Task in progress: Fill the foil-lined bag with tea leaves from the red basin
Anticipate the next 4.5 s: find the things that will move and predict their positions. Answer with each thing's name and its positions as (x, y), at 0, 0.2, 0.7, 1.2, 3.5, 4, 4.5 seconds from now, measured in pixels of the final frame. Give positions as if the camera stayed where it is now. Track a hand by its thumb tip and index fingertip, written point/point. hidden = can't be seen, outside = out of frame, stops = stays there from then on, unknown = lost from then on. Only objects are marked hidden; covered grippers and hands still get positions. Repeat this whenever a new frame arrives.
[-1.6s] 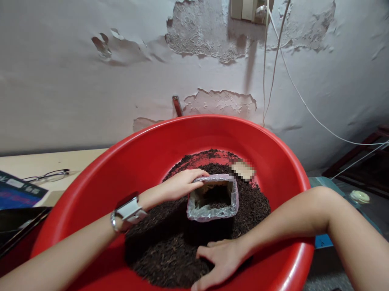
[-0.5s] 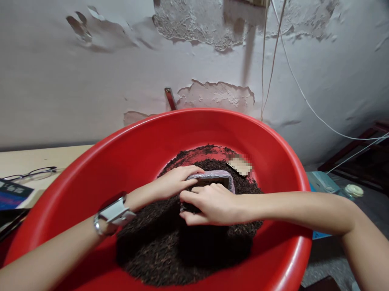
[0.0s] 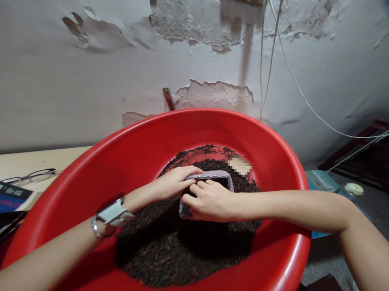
red foil-lined tea bag: (211, 183) (207, 198) stops
right hand: (187, 213)/(188, 203) (181, 265)/(176, 256) (212, 267)/(193, 226) (211, 280)/(197, 242) unknown

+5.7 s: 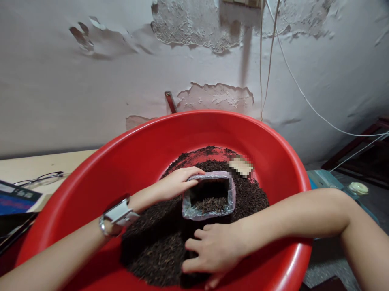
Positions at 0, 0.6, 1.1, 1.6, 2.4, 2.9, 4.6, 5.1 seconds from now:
red foil-lined tea bag: (208, 200) (209, 200) (209, 200) (210, 201) (211, 188) (212, 188) (209, 200) (209, 200)
right hand: outside/(183, 268) (214, 253)/(197, 226) (216, 266)/(207, 238) unknown

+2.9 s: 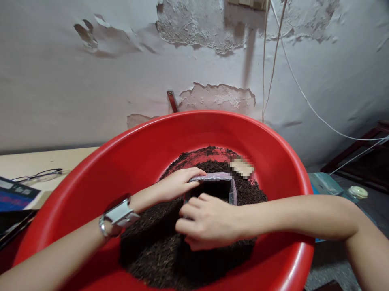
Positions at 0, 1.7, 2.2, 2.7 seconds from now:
red foil-lined tea bag: (213, 189) (210, 201) stops
right hand: (184, 244)/(182, 230) (203, 273)/(201, 234) unknown

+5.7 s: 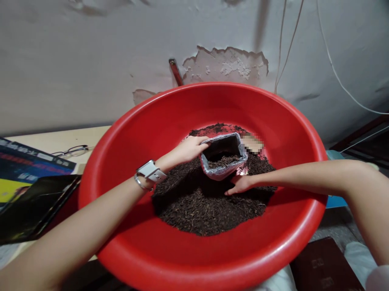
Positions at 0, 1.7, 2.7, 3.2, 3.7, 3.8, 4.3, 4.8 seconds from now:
red foil-lined tea bag: (224, 160) (218, 146) (228, 165) (227, 165) (228, 164) (228, 163) (224, 167) (228, 162)
left hand: (210, 144)/(213, 146) (195, 146)/(195, 149) (214, 150)/(220, 149) (211, 150)/(219, 147) (213, 150)/(220, 148) (213, 149)/(219, 148) (210, 150)/(217, 150) (213, 147)/(218, 147)

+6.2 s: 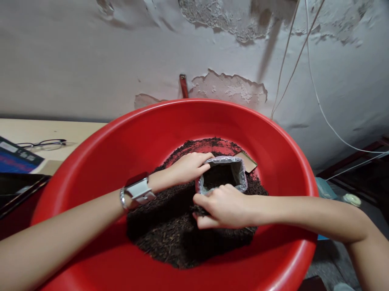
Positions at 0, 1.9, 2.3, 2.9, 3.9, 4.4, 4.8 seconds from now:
right hand: (192, 221)/(199, 206) (238, 243)/(219, 207) (232, 241)/(219, 215) (200, 237)/(189, 220) (220, 257)/(198, 226) (223, 249)/(202, 213) unknown

